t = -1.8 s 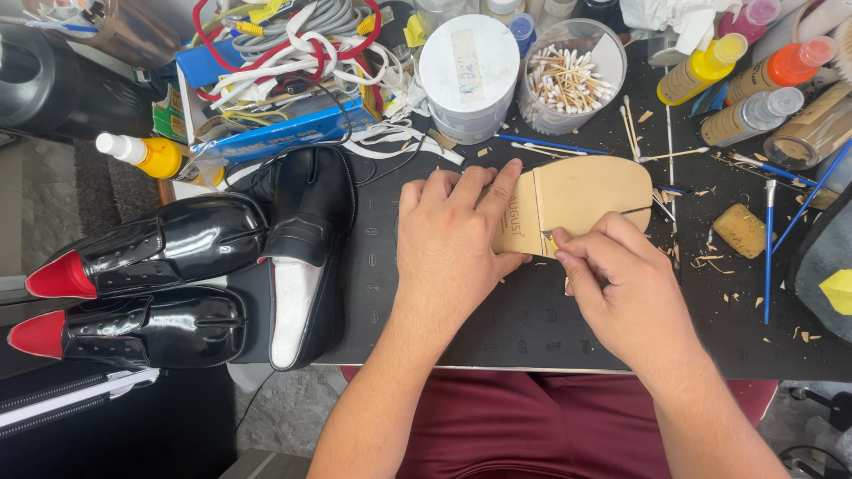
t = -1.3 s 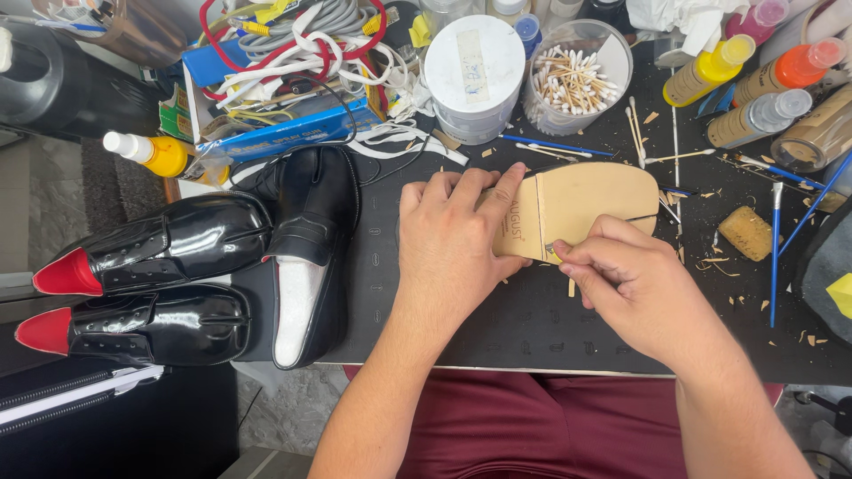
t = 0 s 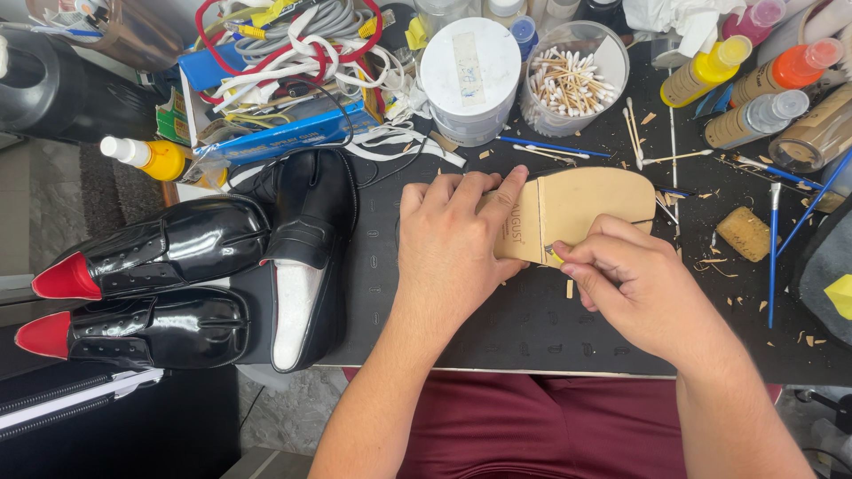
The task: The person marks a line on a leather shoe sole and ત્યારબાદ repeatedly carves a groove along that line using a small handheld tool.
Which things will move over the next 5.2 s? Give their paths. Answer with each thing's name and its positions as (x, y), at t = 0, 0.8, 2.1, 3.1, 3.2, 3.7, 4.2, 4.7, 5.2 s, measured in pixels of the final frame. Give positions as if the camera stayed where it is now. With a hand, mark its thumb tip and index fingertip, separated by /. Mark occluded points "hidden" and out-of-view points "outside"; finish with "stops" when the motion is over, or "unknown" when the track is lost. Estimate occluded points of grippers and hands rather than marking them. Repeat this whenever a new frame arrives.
split-toe shoe with tan leather sole: (538, 221) (533, 220) (531, 231) (525, 214) stops
yellow craft knife: (556, 254) (601, 249) (602, 227) (553, 267) (552, 263) (551, 258) stops
left hand: (516, 264)/(520, 166) (513, 268)/(520, 165) (521, 280)/(505, 268) (505, 263)/(501, 157) stops
right hand: (569, 270)/(560, 264) (617, 264)/(598, 231) (603, 231)/(603, 227) (556, 280)/(555, 271) (550, 276)/(552, 268) (552, 269)/(547, 269) (553, 267)/(550, 268) (553, 270)/(539, 273) (548, 265)/(532, 271)

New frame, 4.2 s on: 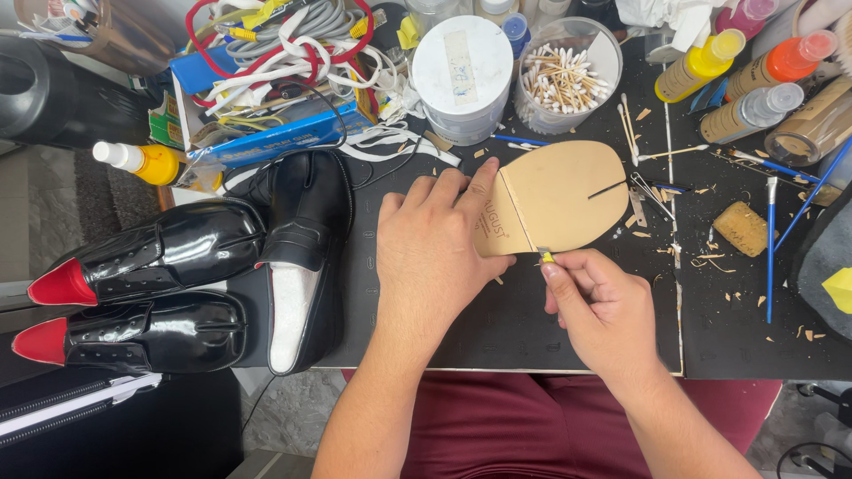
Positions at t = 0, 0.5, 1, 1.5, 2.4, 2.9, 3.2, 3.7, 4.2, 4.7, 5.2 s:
split-toe shoe with tan leather sole: (516, 210) (516, 212) (516, 214) (515, 214) (516, 214) (517, 213) (517, 213) (515, 214) (513, 215) (501, 198) (502, 191)
yellow craft knife: (547, 258) (546, 259) (542, 258) (542, 261) (545, 259) (542, 258) (544, 259) (538, 257) (551, 265) (574, 284) (587, 248)
left hand: (501, 263)/(488, 156) (499, 266)/(489, 159) (499, 263)/(490, 160) (496, 260)/(491, 159) (499, 262)/(492, 160) (498, 258)/(493, 158) (500, 260)/(492, 160) (496, 259)/(494, 160) (496, 269)/(492, 160) (489, 265)/(480, 146) (490, 255)/(479, 140)
right hand: (548, 268)/(546, 269) (549, 270)/(535, 273) (544, 266)/(528, 272) (546, 268)/(527, 273) (545, 270)/(534, 270) (544, 269)/(528, 272) (545, 271)/(532, 268) (541, 269)/(523, 271) (559, 269)/(533, 274) (575, 285)/(569, 283) (587, 257)/(575, 258)

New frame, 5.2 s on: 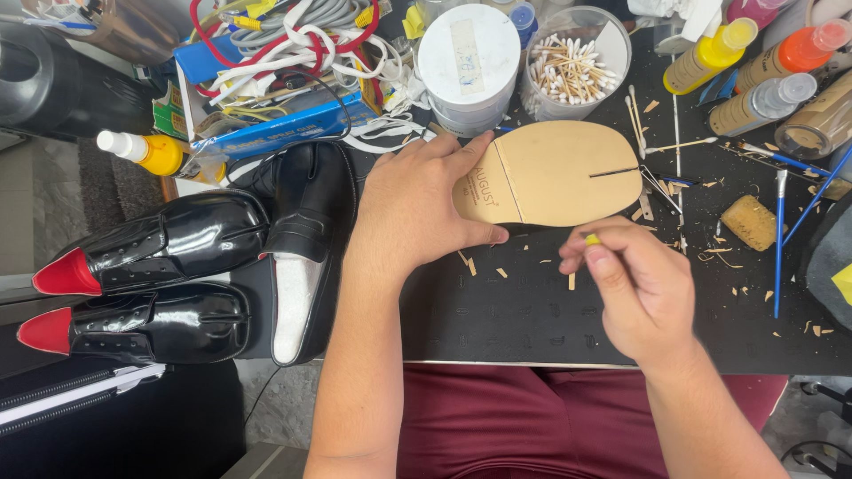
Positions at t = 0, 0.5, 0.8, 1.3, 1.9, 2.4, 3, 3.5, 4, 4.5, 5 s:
split-toe shoe with tan leather sole: (507, 182) (517, 185) (520, 185) (517, 205) (546, 232) stops
yellow craft knife: (592, 239) (593, 257) (559, 254) (614, 247) (583, 198) (586, 196) (572, 195) (568, 197) (577, 206) (569, 203) (563, 218)
left hand: (495, 246)/(485, 130) (507, 249)/(491, 133) (509, 252)/(493, 134) (500, 266)/(492, 150) (513, 266)/(536, 173) (524, 268)/(538, 176) (520, 268)/(539, 173) stops
right hand: (592, 248)/(579, 249) (563, 253)/(595, 261) (538, 242)/(561, 247) (588, 254)/(607, 254) (596, 201)/(578, 181) (585, 199)/(582, 178) (582, 203)/(575, 185) (585, 207)/(580, 204) (586, 213)/(586, 209) (579, 219)/(576, 210) (580, 227)/(579, 226)

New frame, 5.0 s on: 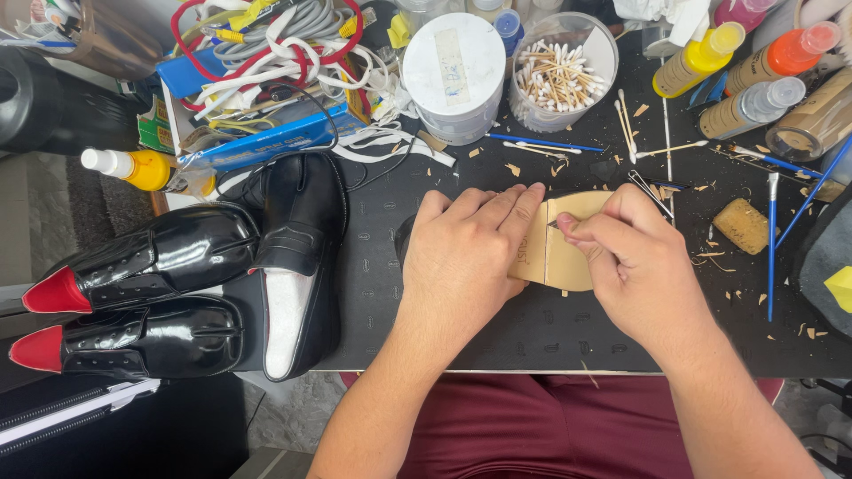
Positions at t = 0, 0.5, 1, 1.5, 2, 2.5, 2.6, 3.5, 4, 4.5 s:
yellow craft knife: (558, 225) (569, 218) (562, 218) (577, 222) (566, 220) (562, 220) (562, 219) (580, 221) (560, 224) (560, 231)
right hand: (576, 234)/(574, 233) (576, 225)/(577, 218) (578, 231)/(576, 229) (586, 229)/(592, 228) (579, 227)/(582, 227) (580, 231)/(578, 230) (579, 232)/(577, 230) (587, 234)/(585, 230) (563, 236)/(566, 235) (563, 243)/(568, 242)

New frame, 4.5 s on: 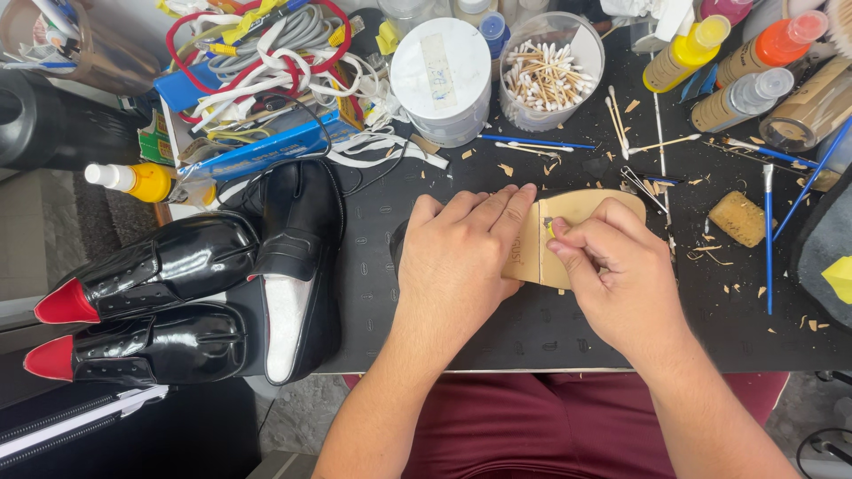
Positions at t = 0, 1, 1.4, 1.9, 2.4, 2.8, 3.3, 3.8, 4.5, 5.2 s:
yellow craft knife: (551, 230) (575, 227) (552, 222) (555, 273) (557, 252) (581, 256) (599, 271) (629, 268) (569, 253) (559, 249)
left hand: (507, 280)/(526, 183) (509, 278)/(529, 182) (507, 279)/(529, 185) (511, 278)/(529, 183) (512, 281)/(530, 183) (514, 279)/(531, 181) (522, 289)/(523, 178) stops
right hand: (555, 242)/(560, 241) (584, 238)/(579, 222) (572, 233)/(561, 220) (576, 277)/(563, 267) (570, 265)/(561, 253) (586, 277)/(579, 268) (584, 282)/(584, 261) (603, 268)/(605, 258) (580, 263)/(572, 248) (570, 257)/(570, 251)

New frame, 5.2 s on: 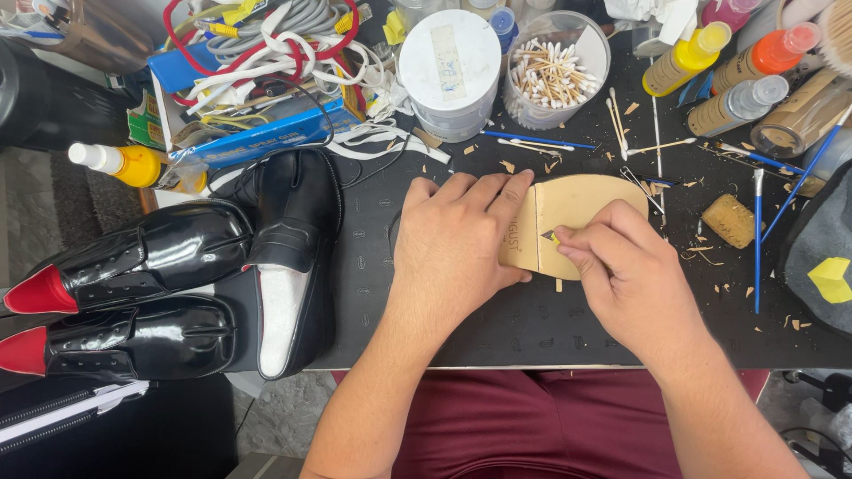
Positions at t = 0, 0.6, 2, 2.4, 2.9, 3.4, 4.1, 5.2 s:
split-toe shoe with tan leather sole: (535, 228) (534, 230) (534, 230) (535, 230) (534, 229) (534, 230) (537, 233) (530, 201)
yellow craft knife: (555, 239) (553, 241) (552, 244) (553, 252) (566, 252) (553, 248) (551, 256) (626, 214)
left hand: (518, 281)/(523, 169) (516, 280)/(526, 172) (514, 279)/(527, 173) (511, 280)/(527, 175) (516, 274)/(527, 171) (515, 276)/(527, 174) (515, 282)/(530, 175) (529, 257)/(524, 227)
right hand: (565, 248)/(566, 241) (569, 259)/(561, 250) (569, 265)/(556, 250) (574, 271)/(558, 258) (581, 262)/(574, 259) (567, 257)/(565, 252) (565, 271)/(565, 269) (628, 217)/(632, 215)

